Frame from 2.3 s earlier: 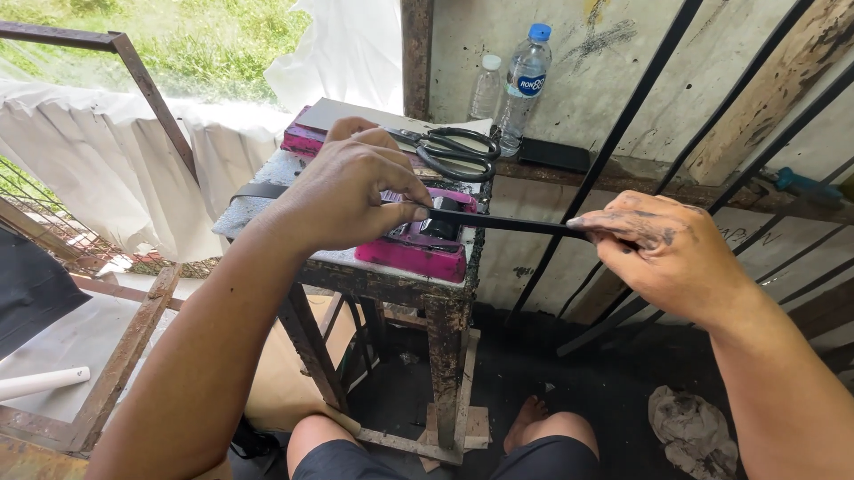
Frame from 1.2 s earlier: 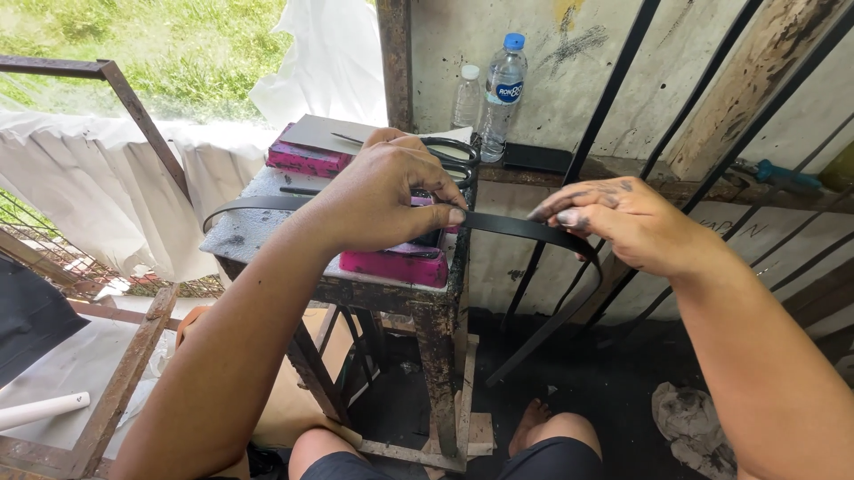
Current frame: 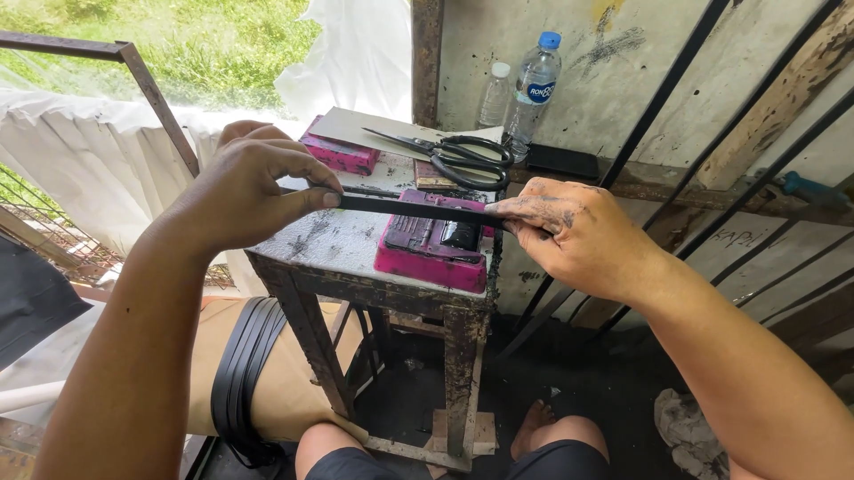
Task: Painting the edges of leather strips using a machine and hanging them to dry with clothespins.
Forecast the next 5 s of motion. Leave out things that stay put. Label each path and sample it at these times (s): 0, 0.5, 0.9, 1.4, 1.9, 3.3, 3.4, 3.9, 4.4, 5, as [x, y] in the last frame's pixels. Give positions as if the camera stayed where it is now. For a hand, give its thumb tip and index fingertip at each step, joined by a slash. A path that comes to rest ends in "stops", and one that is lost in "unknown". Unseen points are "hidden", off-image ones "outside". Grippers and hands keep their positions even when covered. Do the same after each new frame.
black leather strip: [420, 211] [429, 218] [483, 226] [527, 231] [551, 237] [452, 218] [445, 216] [435, 219] [484, 227] [531, 234]
left hand: [339, 202]/[334, 188] [348, 204]/[344, 192] [397, 219]/[399, 207] [456, 223]/[454, 215] [477, 222]/[472, 213] [380, 214]/[383, 201] [375, 209]/[379, 200] [371, 211]/[375, 200] [421, 220]/[425, 213] [472, 229]/[470, 219]
right hand: [510, 218]/[491, 218] [519, 224]/[501, 225] [571, 239]/[548, 227] [629, 244]/[606, 233] [641, 249]/[622, 239] [530, 231]/[503, 221] [525, 228]/[496, 218] [512, 230]/[486, 219] [560, 234]/[534, 225] [615, 239]/[585, 231]

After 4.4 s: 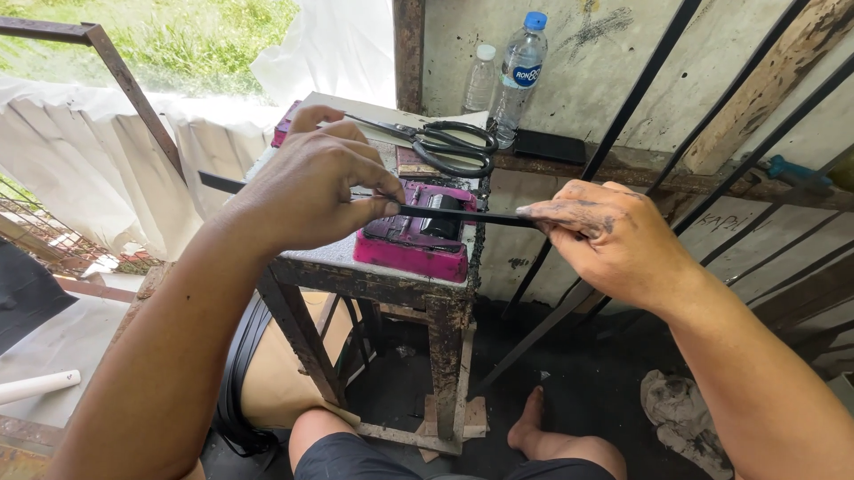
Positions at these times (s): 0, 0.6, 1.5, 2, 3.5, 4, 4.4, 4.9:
black leather strip: [470, 216] [518, 223] [530, 212] [505, 213] [417, 207] [473, 219] [518, 225] [536, 230]
left hand: [404, 210]/[409, 203] [457, 219]/[455, 208] [472, 189]/[470, 189] [473, 205]/[484, 192] [313, 195]/[318, 189] [371, 209]/[375, 201] [415, 218]/[421, 209] [419, 214]/[422, 211]
right hand: [547, 222]/[520, 214] [603, 227]/[572, 219] [587, 207]/[554, 212] [533, 211]/[506, 204] [521, 218]/[493, 212] [580, 229]/[556, 221] [630, 235]/[608, 229] [642, 240]/[630, 235]

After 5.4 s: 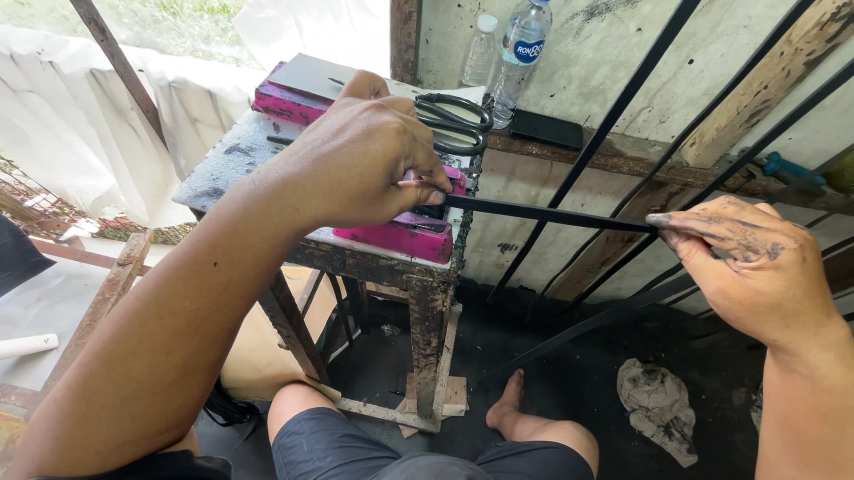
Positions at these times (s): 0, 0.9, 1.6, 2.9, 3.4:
black leather strip: [560, 216] [617, 206] [655, 197] [707, 270] outside
left hand: [443, 200]/[446, 192] [497, 193]/[504, 185] [508, 214]/[513, 196] [715, 214]/[703, 222] outside
right hand: [671, 231]/[660, 222] [718, 231]/[717, 222] [692, 231]/[688, 211] [695, 298]/[683, 292] outside/[841, 294]

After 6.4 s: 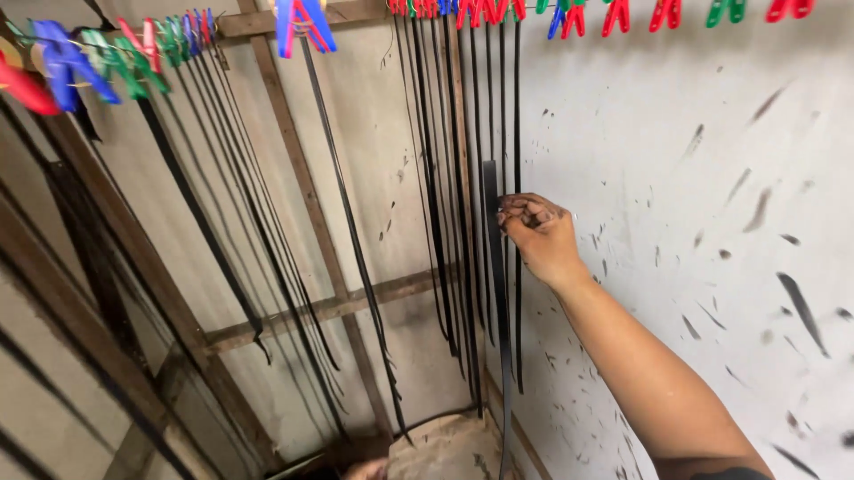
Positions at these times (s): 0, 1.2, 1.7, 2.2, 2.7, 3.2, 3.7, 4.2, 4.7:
black leather strip: [502, 307] [491, 175] [507, 192] [515, 193] [514, 193] [528, 187] [536, 182] [546, 172] [546, 174]
blue clothespin: [556, 20] [556, 20] [556, 20] [582, 3] outside outside outside outside hidden
red clothespin: [574, 20] [574, 20] [574, 20] [578, 1] outside [590, 9] stops
left hand: [394, 463]/[396, 436] [461, 16]/outside [510, 45]/[525, 41] [561, 23]/[561, 5] [590, 8]/outside [600, 26]/outside [625, 2]/outside outside outside
right hand: [507, 216]/[498, 208] [498, 87]/[497, 79] [518, 96]/[517, 95] [527, 105]/[529, 109] [535, 110]/[555, 115] [553, 100]/[545, 96] [560, 100]/[554, 89] [572, 91]/[566, 83] [572, 91]/[564, 84]

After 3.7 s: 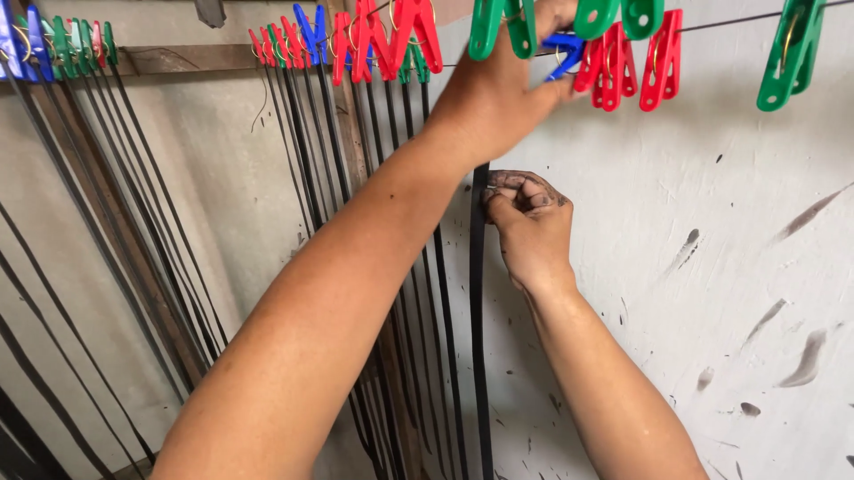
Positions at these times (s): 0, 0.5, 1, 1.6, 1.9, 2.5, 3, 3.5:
black leather strip: [478, 313] [489, 297] [488, 295] [493, 294] [495, 294] [485, 293] [485, 312] [473, 271]
blue clothespin: [564, 55] [512, 53] hidden hidden hidden hidden [505, 50] [467, 72]
left hand: [578, 82]/[583, 8] [510, 69]/[489, 41] [427, 42]/[458, 65] [440, 65]/[477, 90] [444, 73]/[478, 98] [456, 59]/[488, 86] [471, 112]/[520, 69] [524, 466]/[532, 425]
right hand: [497, 200]/[487, 185] [510, 188]/[502, 178] [509, 186]/[497, 177] [507, 176]/[500, 173] [508, 170]/[504, 166] [505, 169]/[502, 143] [499, 156]/[489, 135] [484, 158]/[473, 126]

